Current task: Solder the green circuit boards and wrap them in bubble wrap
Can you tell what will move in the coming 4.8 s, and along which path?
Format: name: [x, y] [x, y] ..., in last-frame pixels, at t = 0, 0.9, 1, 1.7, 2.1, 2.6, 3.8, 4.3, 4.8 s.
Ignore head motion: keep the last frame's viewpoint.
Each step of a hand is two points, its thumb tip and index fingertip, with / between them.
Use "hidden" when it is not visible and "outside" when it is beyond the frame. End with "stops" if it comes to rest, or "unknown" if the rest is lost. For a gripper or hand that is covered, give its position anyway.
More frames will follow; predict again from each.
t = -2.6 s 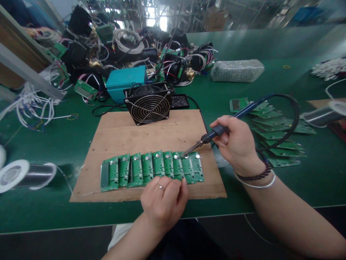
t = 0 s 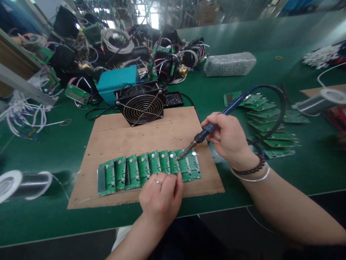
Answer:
blue soldering iron: [211, 126] [211, 126] [211, 126] [221, 122] [220, 133] [178, 230] [246, 113] [228, 122] [228, 125]
strand of solder wire: [178, 170] [178, 171] [177, 169] [181, 175] [186, 189] [103, 232] [181, 191] [172, 185] [174, 178]
left hand: [178, 173]/[176, 185] [177, 174]/[177, 183] [176, 173]/[177, 183] [180, 179]/[180, 185] [181, 196]/[183, 200] [159, 234]/[163, 240] [172, 195]/[174, 205] [166, 187]/[172, 202] [168, 182]/[172, 193]
right hand: [208, 118]/[206, 126] [207, 119]/[206, 126] [208, 118]/[206, 126] [216, 112]/[214, 121] [210, 136]/[202, 126] [170, 243]/[157, 259] [243, 103]/[235, 108] [223, 113]/[230, 119] [222, 117]/[230, 123]

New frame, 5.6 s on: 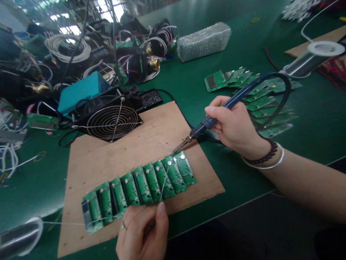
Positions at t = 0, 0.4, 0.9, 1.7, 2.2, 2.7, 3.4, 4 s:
strand of solder wire: [162, 194] [161, 193] [156, 188] [158, 186] [171, 197] [174, 196] [177, 194] [176, 190]
left hand: [155, 203]/[159, 214] [153, 202]/[158, 214] [147, 196]/[151, 214] [150, 194]/[151, 211] [166, 202]/[171, 219] unknown

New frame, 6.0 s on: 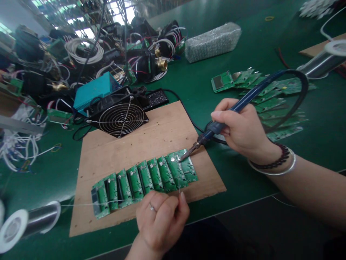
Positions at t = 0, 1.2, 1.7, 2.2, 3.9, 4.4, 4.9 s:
blue soldering iron: [218, 126] [217, 126] [220, 125] [219, 125] [229, 111] [228, 109] [228, 107]
strand of solder wire: [180, 186] [180, 184] [185, 194] [183, 185] [63, 201] [107, 199] [150, 197]
left hand: [175, 190]/[179, 207] [177, 188]/[180, 201] [180, 198]/[183, 209] [179, 189]/[183, 202] [41, 201]/[43, 229] unknown
right hand: [206, 113]/[220, 121] [208, 117]/[218, 122] [211, 114]/[222, 120] [207, 115]/[219, 121] [222, 101]/[224, 106] unknown

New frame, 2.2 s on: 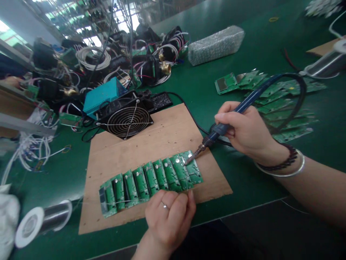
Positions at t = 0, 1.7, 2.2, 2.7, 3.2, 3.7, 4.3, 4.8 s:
blue soldering iron: [223, 127] [232, 113] [231, 111] [231, 110] [224, 114] stops
strand of solder wire: [187, 186] [75, 198] [115, 197] [156, 196] [186, 165] [182, 159] stops
left hand: [183, 191]/[188, 203] [57, 198]/[58, 224] unknown
right hand: [210, 117]/[223, 123] [225, 104]/[227, 109] unknown

